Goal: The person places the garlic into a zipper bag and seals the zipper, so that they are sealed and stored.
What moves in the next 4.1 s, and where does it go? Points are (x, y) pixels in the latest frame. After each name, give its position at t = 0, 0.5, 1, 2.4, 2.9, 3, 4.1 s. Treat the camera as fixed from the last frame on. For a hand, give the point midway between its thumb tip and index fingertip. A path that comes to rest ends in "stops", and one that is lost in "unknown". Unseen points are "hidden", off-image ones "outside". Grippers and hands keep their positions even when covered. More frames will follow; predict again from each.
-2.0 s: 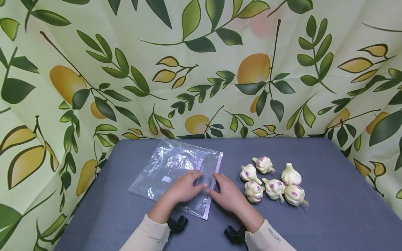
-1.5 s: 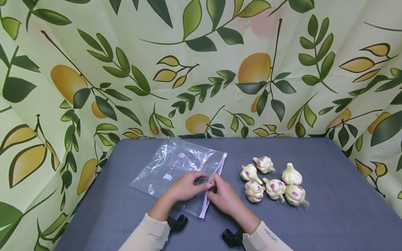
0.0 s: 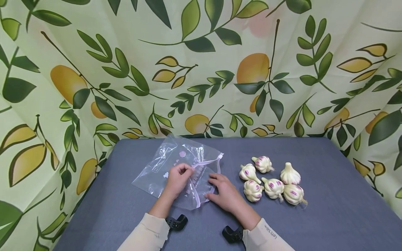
garlic bulb: (247, 173) (247, 173) (247, 173) (248, 173) (247, 173) (246, 173) (235, 160)
right hand: (209, 189) (209, 188) (213, 177) (247, 172) (247, 171) (246, 171) (236, 158)

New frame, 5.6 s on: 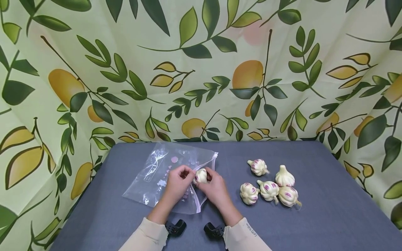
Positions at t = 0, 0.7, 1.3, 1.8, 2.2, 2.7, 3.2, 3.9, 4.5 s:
garlic bulb: (202, 176) hidden hidden (174, 168) stops
garlic bulb: (258, 167) (258, 167) (258, 167) (258, 167) (258, 167) (258, 167) (257, 166) (241, 173) (234, 175)
right hand: (201, 178) (195, 182) (191, 186) (200, 177) (232, 160) (263, 155) (260, 162) (242, 171) (237, 169)

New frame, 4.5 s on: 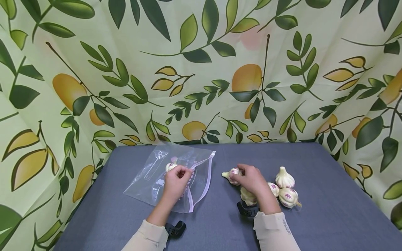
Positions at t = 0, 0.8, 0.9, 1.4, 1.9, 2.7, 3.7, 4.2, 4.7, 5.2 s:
garlic bulb: (235, 176) (235, 175) (235, 174) (236, 170) (232, 167) (222, 167) (199, 183) (199, 179) (196, 179) hidden
right hand: (237, 171) (236, 174) (236, 174) (237, 170) (235, 168) (224, 169) (199, 185) (200, 180) (205, 177) (198, 183)

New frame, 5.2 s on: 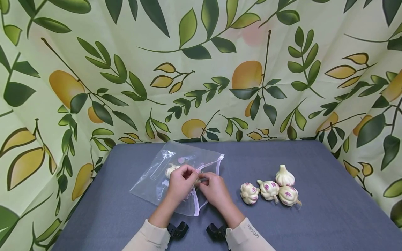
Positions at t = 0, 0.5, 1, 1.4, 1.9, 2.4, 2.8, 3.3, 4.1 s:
garlic bulb: (173, 172) (166, 173) (167, 171) (165, 170) (164, 168) stops
garlic bulb: (249, 194) (249, 194) (249, 194) (249, 194) (249, 194) (249, 194) (246, 192) (238, 185) (237, 184)
right hand: (198, 181) (191, 187) (188, 196) (202, 185) (239, 174) (251, 182) (247, 185) (241, 181) (240, 181)

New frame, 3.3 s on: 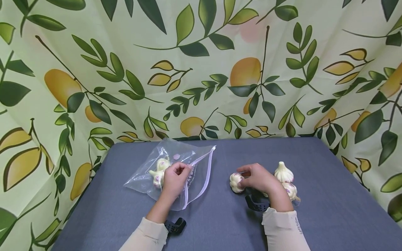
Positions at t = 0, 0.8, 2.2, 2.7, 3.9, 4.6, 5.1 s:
garlic bulb: (237, 183) (236, 181) (232, 175) (231, 173) (231, 170) (229, 169) (227, 166)
right hand: (240, 179) (239, 179) (229, 177) (232, 174) (232, 169) (231, 167) (229, 164)

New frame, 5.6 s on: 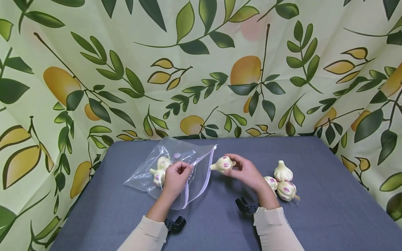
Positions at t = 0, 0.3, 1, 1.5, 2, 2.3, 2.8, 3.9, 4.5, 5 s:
clear zipper bag: (171, 172) (172, 171) (173, 173) (177, 174) (180, 176) stops
garlic bulb: (164, 164) (165, 164) (166, 164) (169, 164) (172, 165) stops
garlic bulb: (160, 178) (161, 178) (163, 178) (165, 178) stops
garlic bulb: (224, 165) (220, 167) (205, 176) (202, 181) (204, 179) (203, 173) (192, 169) (187, 166) stops
left hand: (193, 170) (194, 171) (198, 174) (201, 175) (205, 178) (207, 179) (210, 181) (203, 175) stops
right hand: (227, 166) (224, 168) (207, 178) (203, 185) (206, 186) (207, 179) (199, 181) (203, 181) (249, 164) (262, 173)

